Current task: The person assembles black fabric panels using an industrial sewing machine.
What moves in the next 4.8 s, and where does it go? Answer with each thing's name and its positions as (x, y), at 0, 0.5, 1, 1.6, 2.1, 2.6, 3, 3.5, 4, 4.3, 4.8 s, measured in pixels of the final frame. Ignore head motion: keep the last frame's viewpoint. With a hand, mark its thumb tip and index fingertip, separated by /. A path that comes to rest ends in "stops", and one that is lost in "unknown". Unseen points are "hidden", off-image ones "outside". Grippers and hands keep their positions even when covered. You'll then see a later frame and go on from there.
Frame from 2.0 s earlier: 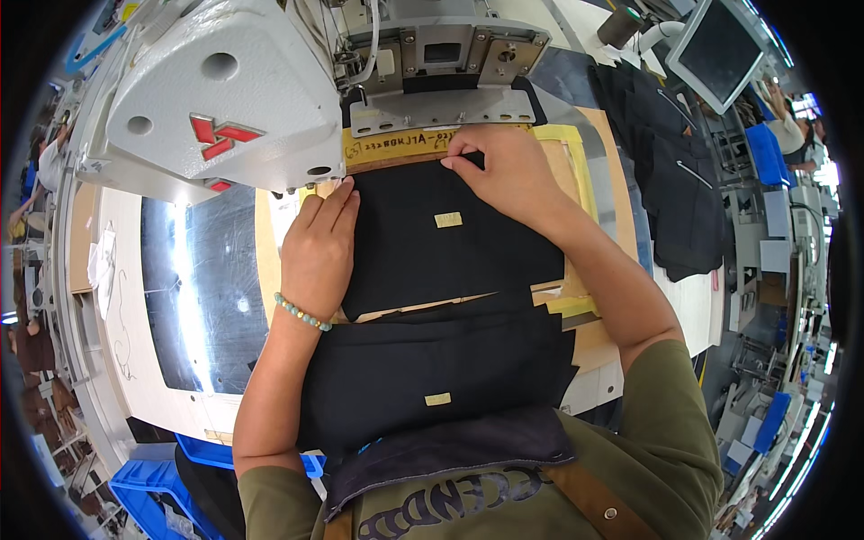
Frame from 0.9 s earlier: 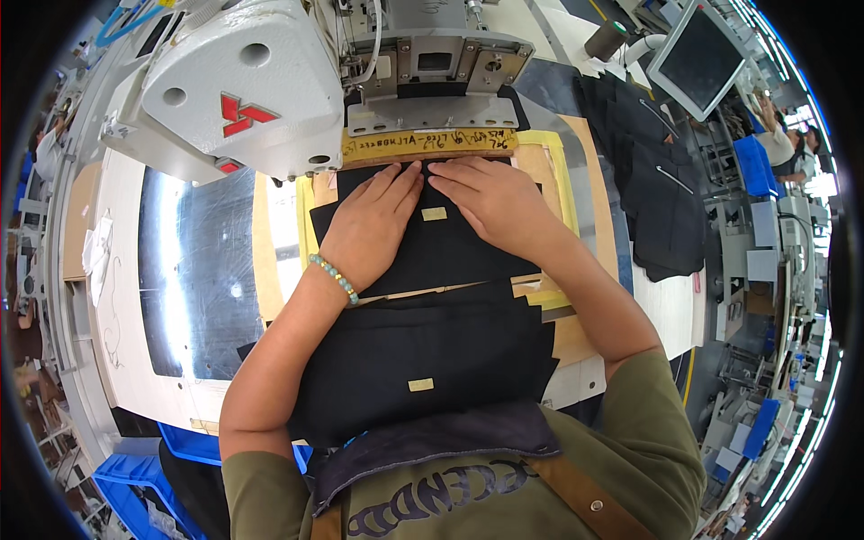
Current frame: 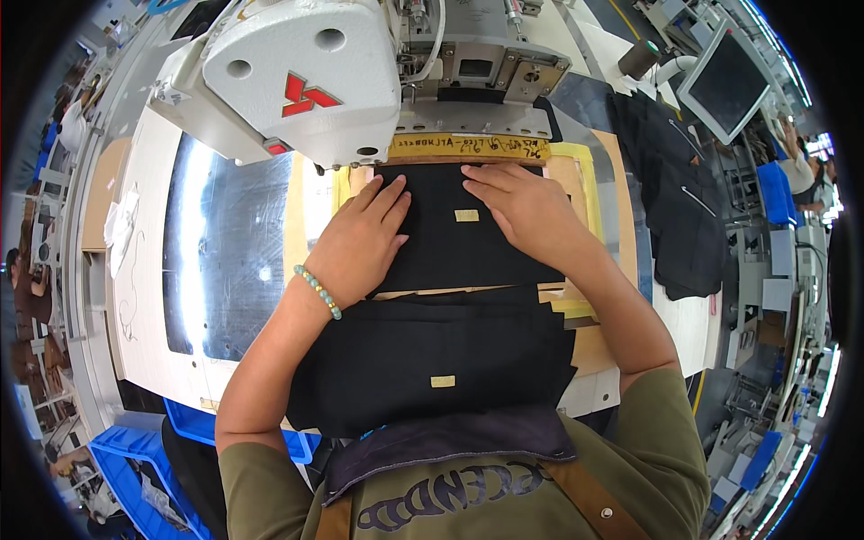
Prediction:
black fabric panel with yellow sticker: (456, 228) (457, 225) (459, 228) (459, 232) (461, 233) (460, 233) (460, 233) (455, 235) (445, 236) (443, 240) (429, 242)
left hand: (399, 239)/(404, 196) (398, 223)/(405, 189) (422, 223)/(429, 190) (445, 224)/(457, 190) (446, 225)/(456, 189) (447, 223)/(455, 188) (450, 222)/(453, 187) (447, 223)/(450, 187) (489, 229)/(497, 194) (510, 238)/(520, 201) (472, 228)/(484, 197)
right hand: (496, 207)/(472, 186) (495, 203)/(471, 184) (485, 209)/(469, 187) (478, 213)/(467, 190) (478, 219)/(464, 187) (536, 232)/(527, 196) (541, 233)/(534, 199) (542, 232)/(531, 198) (539, 235)/(526, 200) (566, 249)/(549, 216) (600, 244)/(583, 210)

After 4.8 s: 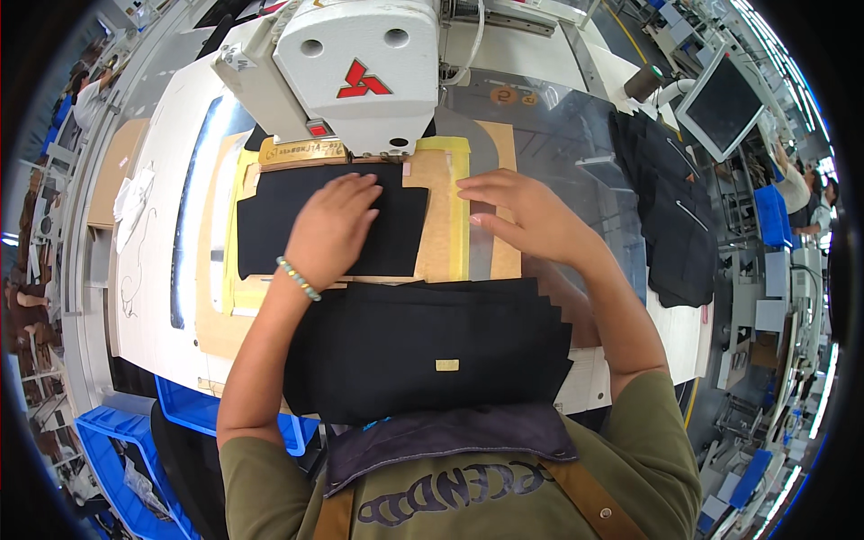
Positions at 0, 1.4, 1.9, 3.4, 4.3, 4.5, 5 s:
black fabric panel with yellow sticker: (331, 221) (437, 224) (494, 249) (488, 311) (675, 350) (689, 408) (607, 414)
left hand: (367, 212)/(376, 187) (336, 197)/(346, 197) (383, 229)/(396, 207) (429, 266)/(429, 246) (374, 250)/(389, 234) (347, 236)/(363, 224) (371, 264)/(389, 255)
right hand: (478, 223)/(466, 196) (518, 190)/(516, 183) (577, 198)/(601, 220) (573, 300)/(587, 262) (729, 369)/(762, 357) (705, 444)/(725, 437) (620, 435)/(642, 428)

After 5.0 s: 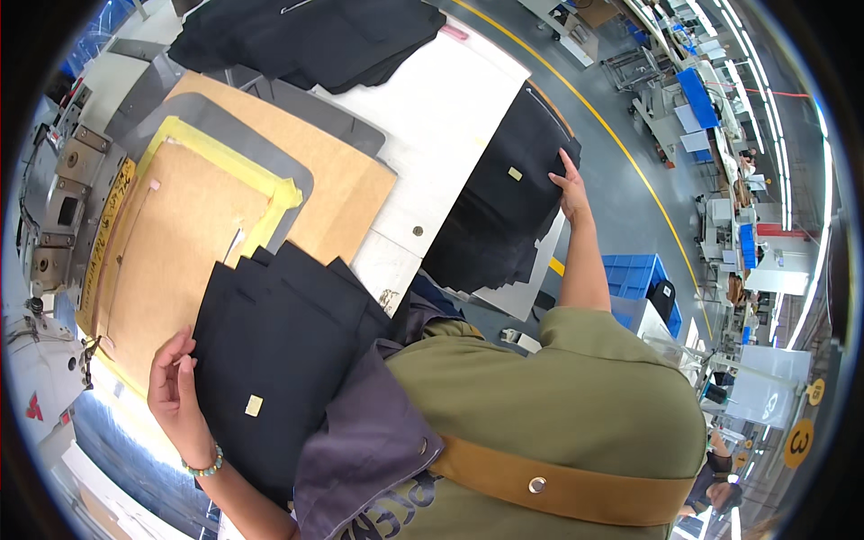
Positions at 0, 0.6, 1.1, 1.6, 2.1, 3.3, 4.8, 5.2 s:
black fabric panel with yellow sticker: (513, 173) (437, 240) (437, 240) (437, 240) (437, 240) (437, 240) hidden hidden
black fabric panel with zipper: (337, 34) (337, 34) (337, 34) (334, 30) (223, 114) (153, 181) (140, 256) (139, 266)
left hand: (184, 359)/(183, 337) outside/(425, 534) (423, 503)/(428, 466) (201, 491)/(177, 476) outside (153, 303)/(141, 274) (140, 331)/(131, 319) (138, 345)/(126, 326)
right hand: (549, 173)/(559, 148) (410, 22)/outside outside outside outside (170, 99)/(165, 77) (181, 198)/(167, 198) (173, 204)/(166, 201)

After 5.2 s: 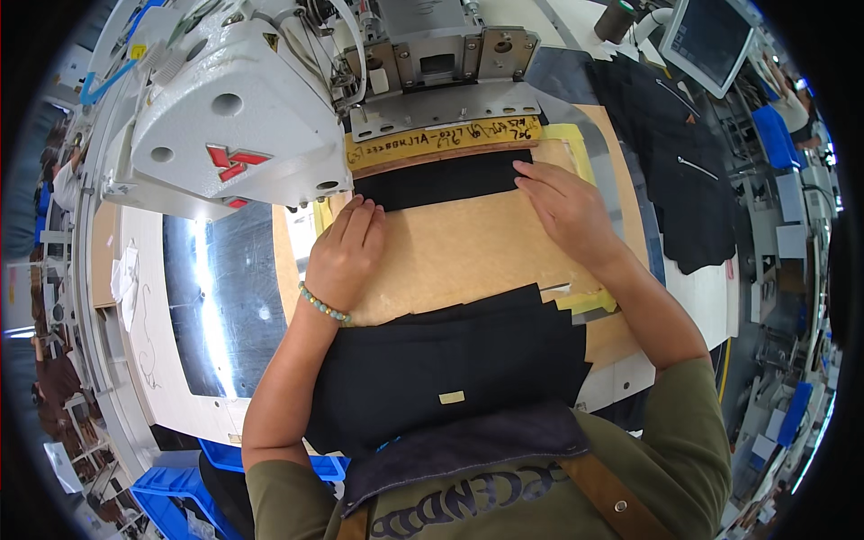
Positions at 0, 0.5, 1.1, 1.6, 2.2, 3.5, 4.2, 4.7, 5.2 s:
black fabric panel with yellow sticker: (448, 383) (448, 383) (448, 383) (448, 383) (448, 383) (448, 383) (442, 390) (445, 398) (470, 355)
left hand: (369, 232)/(377, 207) (367, 234)/(374, 213) (359, 231)/(365, 214) (356, 228)/(367, 211) (368, 231)/(374, 213) (430, 317)/(439, 297) unknown
right hand: (528, 193)/(525, 184) (531, 191)/(529, 184) (533, 202)/(526, 183) (534, 200)/(529, 185) (541, 196)/(533, 182) (540, 198)/(534, 186) (459, 358)/(449, 321) (453, 366)/(457, 351) (500, 271)/(501, 262)

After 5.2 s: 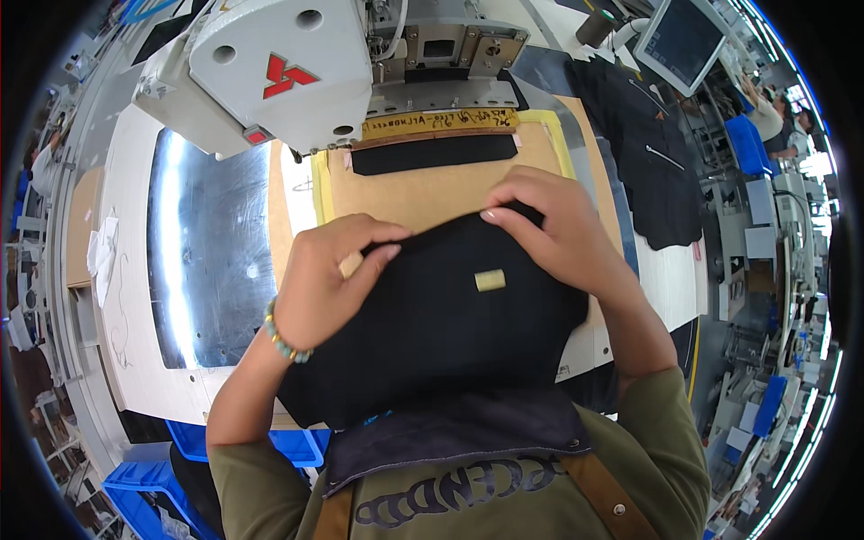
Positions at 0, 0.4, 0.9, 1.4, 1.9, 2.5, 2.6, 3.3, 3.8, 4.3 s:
black fabric panel with yellow sticker: (466, 297) (449, 240) (443, 209) (438, 202) (439, 203) (442, 203) stops
left hand: (388, 257)/(400, 238) (372, 211)/(379, 178) (361, 201)/(369, 173) (347, 199)/(355, 170) (344, 192)/(359, 168) (344, 196)/(357, 167) (347, 198)/(359, 167) (431, 196)/(429, 155) stops
right hand: (493, 216)/(494, 209) (460, 167)/(461, 162) (449, 150)/(456, 148) (445, 139)/(448, 137) (444, 143)/(448, 139) (445, 142)/(450, 139) (445, 143)/(452, 140) (502, 135)/(506, 135) (469, 175)/(446, 155) (468, 174)/(445, 154)

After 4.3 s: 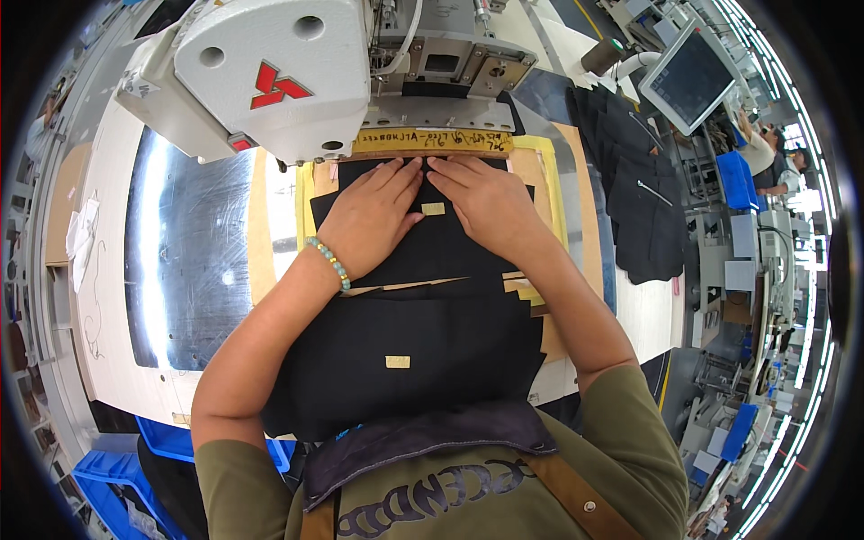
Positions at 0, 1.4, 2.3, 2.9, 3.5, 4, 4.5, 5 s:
black fabric panel with yellow sticker: (431, 221) (414, 221) (419, 231) (417, 229) (413, 229) (408, 231) (393, 235) (365, 239)
left hand: (413, 216)/(418, 171) (391, 227)/(393, 186) (405, 228)/(414, 186) (409, 223)/(412, 183) (408, 222)/(412, 185) (405, 216)/(412, 185) (426, 225)/(432, 192) (438, 228)/(450, 188)
right hand: (457, 198)/(435, 176) (440, 204)/(424, 181) (440, 210)/(420, 180) (507, 224)/(497, 192) (502, 221)/(492, 193) (496, 221)/(490, 197) (492, 221)/(482, 195) (527, 238)/(513, 212)

